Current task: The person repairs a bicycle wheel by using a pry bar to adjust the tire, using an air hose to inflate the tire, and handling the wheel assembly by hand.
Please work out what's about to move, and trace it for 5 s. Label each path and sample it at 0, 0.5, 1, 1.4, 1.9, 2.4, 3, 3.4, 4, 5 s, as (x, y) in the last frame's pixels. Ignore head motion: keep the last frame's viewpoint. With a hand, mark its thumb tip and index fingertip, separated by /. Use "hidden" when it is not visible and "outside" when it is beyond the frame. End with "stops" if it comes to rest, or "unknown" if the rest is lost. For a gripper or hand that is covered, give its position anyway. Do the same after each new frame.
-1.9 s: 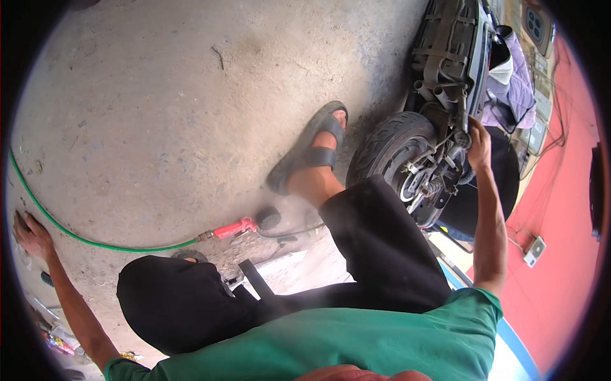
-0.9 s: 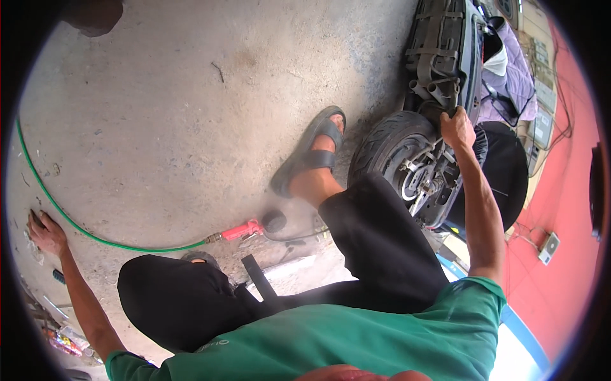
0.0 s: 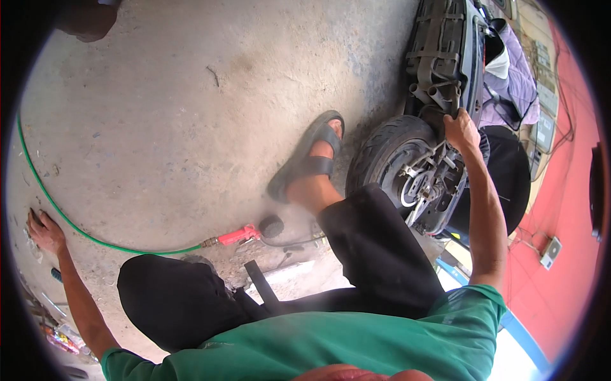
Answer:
green air hose with red pneumatic tool: (76, 230) (76, 230) (76, 230) (76, 230) (66, 198) (72, 200) (54, 125) stops
left hand: (39, 211)/(30, 207) (40, 209)/(31, 207) (40, 208)/(30, 207) (38, 205)/(27, 206) (77, 182)/(64, 175) (85, 197)/(64, 180) (92, 216)/(76, 188) (228, 127)/(197, 68) (410, 91)/(397, 79) (453, 115)/(442, 97)
right hand: (451, 116)/(459, 116) (451, 113)/(461, 116) (445, 112)/(455, 117) (482, 129)/(482, 125) (456, 156)/(455, 152) (453, 152)/(454, 149) (444, 159)/(452, 148) (441, 160)/(452, 148) (452, 165)/(453, 155) (458, 170)/(456, 166)

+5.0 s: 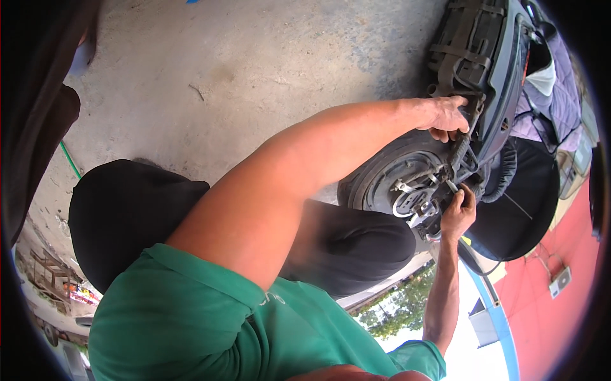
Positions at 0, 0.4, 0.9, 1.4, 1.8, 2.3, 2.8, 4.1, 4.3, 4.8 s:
left hand: (465, 132)/(461, 104) (457, 132)/(461, 105) (459, 133)/(465, 106) (456, 122)/(460, 106) (461, 124)/(457, 120) (455, 130)/(453, 130) (451, 122)/(453, 105) (450, 104)/(463, 78) (456, 119)/(473, 92) (444, 113)/(442, 107)

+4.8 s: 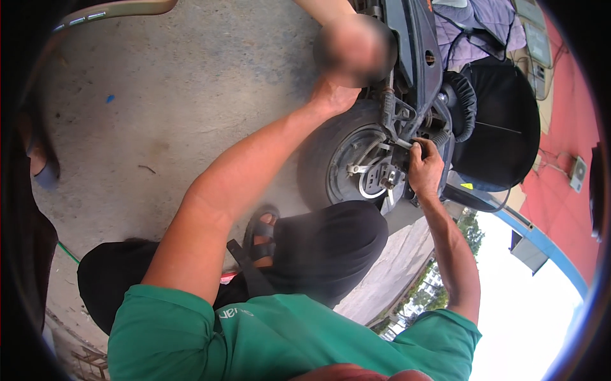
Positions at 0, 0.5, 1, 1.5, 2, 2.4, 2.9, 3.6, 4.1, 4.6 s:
left hand: (363, 82)/(359, 77) (331, 74)/(338, 56) (363, 79)/(363, 58) (373, 82)/(366, 61) (382, 84)/(367, 53) (385, 86)/(370, 60) (384, 85)/(372, 60) (371, 79)/(373, 76) (396, 112)/(385, 118) (400, 110)/(395, 122)

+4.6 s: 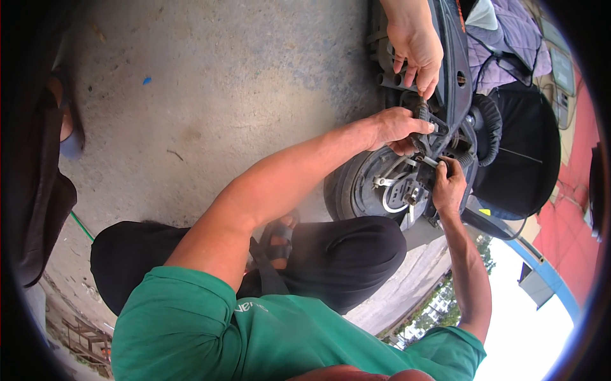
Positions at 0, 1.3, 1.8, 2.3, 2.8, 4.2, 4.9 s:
metal scooter kickstand with spring: (422, 112) (424, 60) (423, 56) (422, 119) stops
left hand: (431, 128)/(425, 138) (385, 26)/(392, 55) outside/(472, 22) (476, 174)/(474, 123) (551, 128)/(539, 96) (458, 154)/(455, 134) (404, 101)/(398, 78)

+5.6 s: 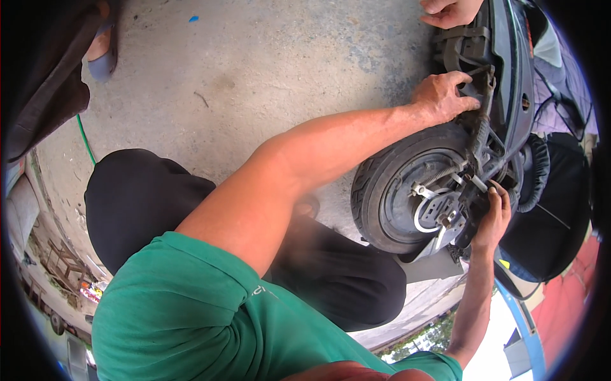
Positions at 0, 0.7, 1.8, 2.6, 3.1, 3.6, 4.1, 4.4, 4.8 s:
left hand: (476, 108)/(463, 79) (478, 112)/(468, 82) (472, 117)/(467, 86) (462, 110)/(465, 83) (415, 82)/(412, 80) (383, 74)/(380, 77) (346, 63)/(344, 66) (349, 69)/(347, 72) (347, 72)/(344, 76)
right hand: (495, 189)/(490, 182) (496, 190)/(491, 182) (497, 191)/(490, 181) (496, 188)/(491, 180) (494, 184)/(488, 178) (494, 182)/(488, 175) (492, 157)/(514, 141) (469, 115)/(496, 104) (473, 120)/(495, 102)

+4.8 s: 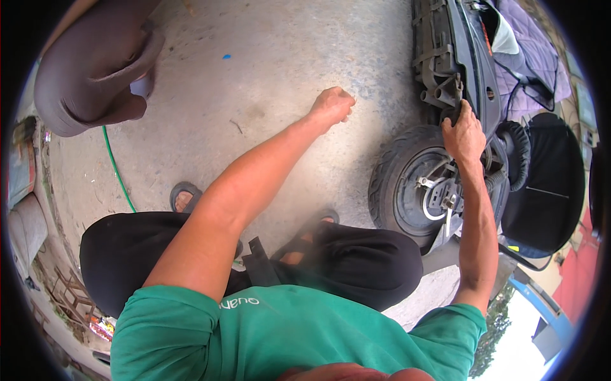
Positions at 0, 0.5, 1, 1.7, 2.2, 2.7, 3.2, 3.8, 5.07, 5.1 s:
left hand: (353, 99)/(350, 103) (351, 100)/(348, 105) (349, 102)/(346, 106) (346, 104)/(343, 108) (418, 123)/(413, 91) (430, 148)/(422, 114) (428, 132)/(417, 100) (380, 110)/(372, 105) (368, 110)/(362, 111) (367, 109)/(362, 110)

